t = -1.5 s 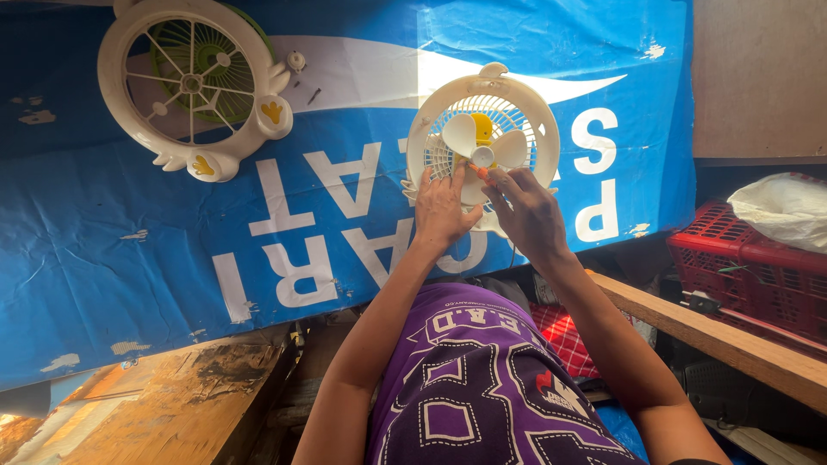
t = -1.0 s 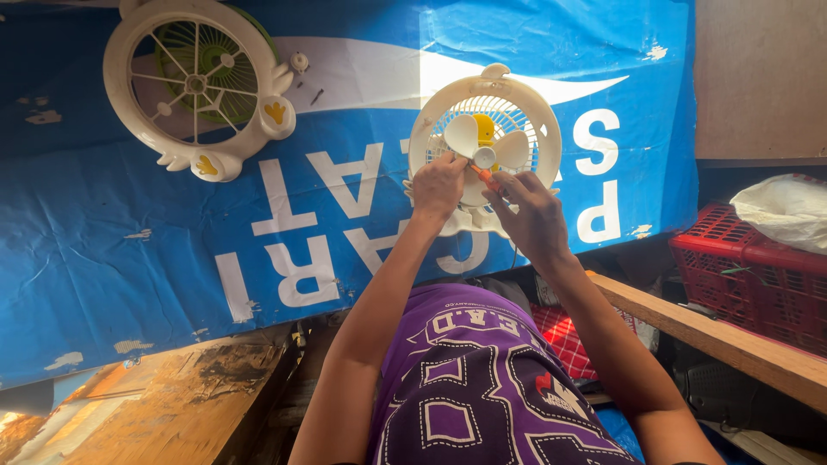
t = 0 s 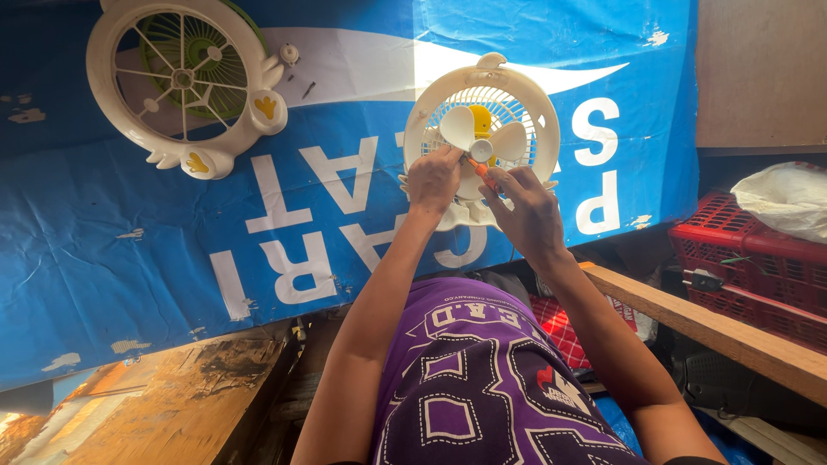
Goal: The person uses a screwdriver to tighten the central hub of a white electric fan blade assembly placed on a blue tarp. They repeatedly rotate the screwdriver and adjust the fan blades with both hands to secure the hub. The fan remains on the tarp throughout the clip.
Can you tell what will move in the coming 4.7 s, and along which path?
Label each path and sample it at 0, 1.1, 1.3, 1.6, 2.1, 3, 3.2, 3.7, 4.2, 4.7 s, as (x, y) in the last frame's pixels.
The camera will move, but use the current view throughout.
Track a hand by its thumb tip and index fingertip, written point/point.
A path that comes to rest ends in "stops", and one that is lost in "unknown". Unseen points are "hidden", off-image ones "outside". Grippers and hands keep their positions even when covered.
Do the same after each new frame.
small orange-handled screwdriver: (482, 172) (481, 169) (481, 171) (479, 166) (471, 156) stops
left hand: (454, 163)/(459, 155) (455, 162)/(459, 157) (454, 162)/(459, 157) (454, 165)/(460, 157) (456, 192)/(458, 165) (456, 192)/(456, 160) (456, 192)/(456, 158) (457, 192)/(457, 159) (457, 194)/(458, 162) (470, 204)/(463, 167)
right hand: (482, 191)/(487, 172) (483, 190)/(488, 173) (482, 190)/(488, 174) (486, 181)/(483, 158) (477, 162)/(485, 150) (477, 167)/(475, 147) (470, 163)/(477, 145) (474, 167)/(483, 148) (473, 171)/(486, 153) (477, 163)/(487, 154)

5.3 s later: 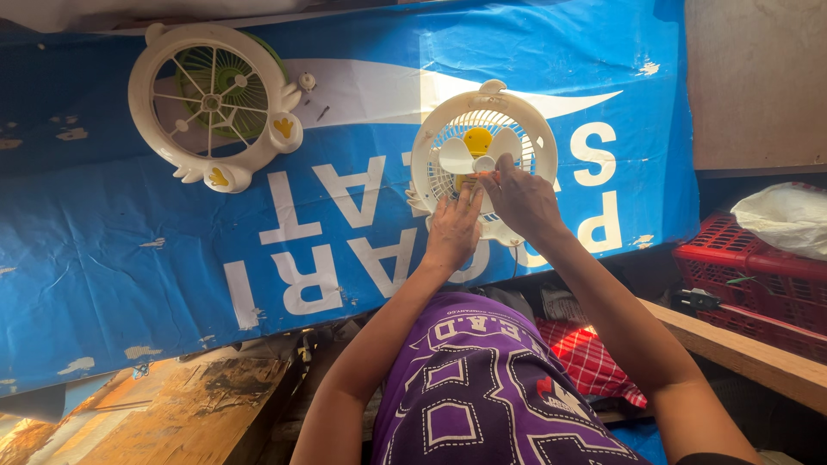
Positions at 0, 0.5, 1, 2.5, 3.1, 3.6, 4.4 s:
white electric fan with blades and yellow motor mount: (483, 160) (485, 161) (488, 160) (491, 165) (488, 163) (506, 158) (487, 163)
left hand: (476, 225)/(477, 189) (477, 223)/(480, 187) (479, 223)/(481, 188) (482, 223)/(486, 190) (480, 221)/(479, 196) (488, 197)/(480, 172) (494, 188)/(491, 170)
right hand: (483, 181)/(500, 176) (484, 186)/(495, 172) (487, 182)/(499, 167) (488, 185)/(498, 172) (488, 182)/(493, 175) (485, 190)/(487, 171) (481, 211)/(485, 164)

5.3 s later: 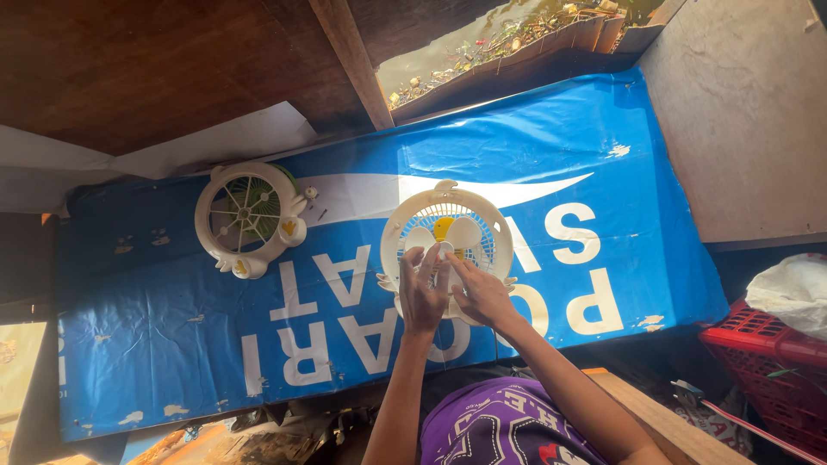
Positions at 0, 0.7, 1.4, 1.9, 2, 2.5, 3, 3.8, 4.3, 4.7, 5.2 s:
white electric fan with blades and yellow motor mount: (447, 247) (447, 247) (447, 250) (447, 249) (449, 248) (447, 249) (445, 249) (445, 249) (446, 246) (449, 252) (465, 253)
left hand: (442, 262)/(437, 247) (431, 262)/(430, 243) (441, 260)/(434, 246) (440, 257)/(435, 244) (445, 260)/(437, 246) (445, 261)/(436, 247) (442, 262)/(433, 249) (438, 262)/(435, 246) (445, 260)/(442, 248) (451, 270)/(431, 251) (459, 312)/(448, 275)
right hand: (455, 289)/(450, 250) (457, 289)/(450, 251) (457, 292)/(450, 252) (457, 291)/(450, 252) (457, 291)/(450, 251) (456, 290)/(449, 250) (456, 290)/(449, 252) (455, 288)/(448, 251) (457, 283)/(448, 247) (446, 278)/(446, 252) (450, 272)/(455, 263)

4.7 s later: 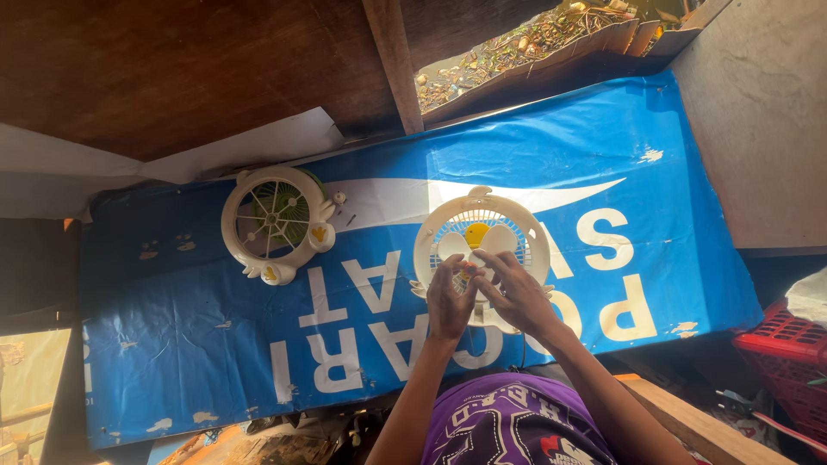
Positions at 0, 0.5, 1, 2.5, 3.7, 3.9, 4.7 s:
small orange-handled screwdriver: (468, 266) (479, 269) (482, 262) (482, 266) stops
white electric fan with blades and yellow motor mount: (481, 256) (493, 256) (495, 254) (493, 260) (500, 257) stops
left hand: (482, 274)/(462, 256) (487, 315)/(476, 278) (486, 315)/(474, 275) (487, 316)/(477, 277) stops
right hand: (479, 282)/(477, 256) (481, 276)/(486, 266) (481, 274)/(486, 266) (480, 271)/(490, 269) (489, 273)/(493, 260) (486, 273)/(496, 268) (486, 276)/(490, 263)

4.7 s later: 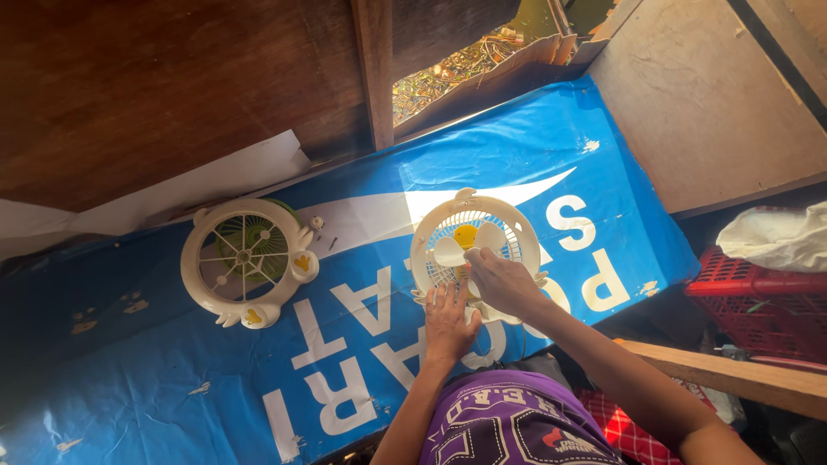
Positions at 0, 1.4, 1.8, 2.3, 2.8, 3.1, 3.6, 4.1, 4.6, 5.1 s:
left hand: (476, 311)/(460, 277) (475, 291)/(457, 263) stops

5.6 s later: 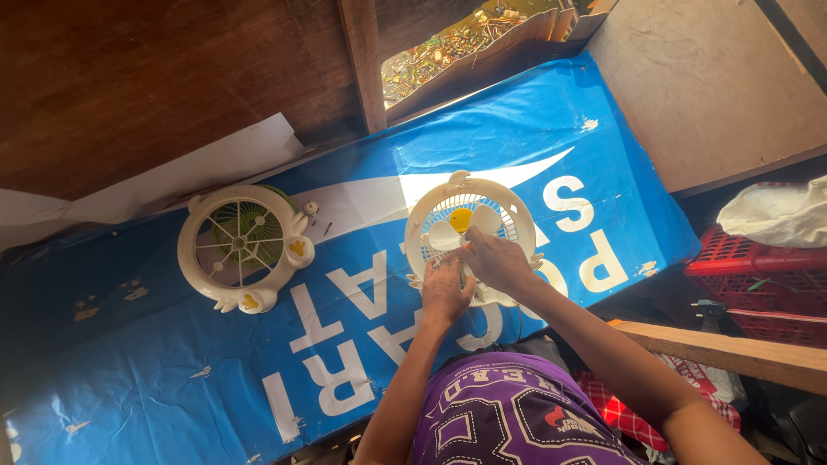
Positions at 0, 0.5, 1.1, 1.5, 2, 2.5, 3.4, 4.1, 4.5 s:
left hand: (474, 277)/(457, 250) (473, 277)/(455, 248) (473, 280)/(459, 249) (475, 277)/(459, 246) (474, 276)/(459, 246) (471, 276)/(455, 248) (471, 276)/(452, 249) (430, 264)/(407, 241) (411, 276)/(390, 255)

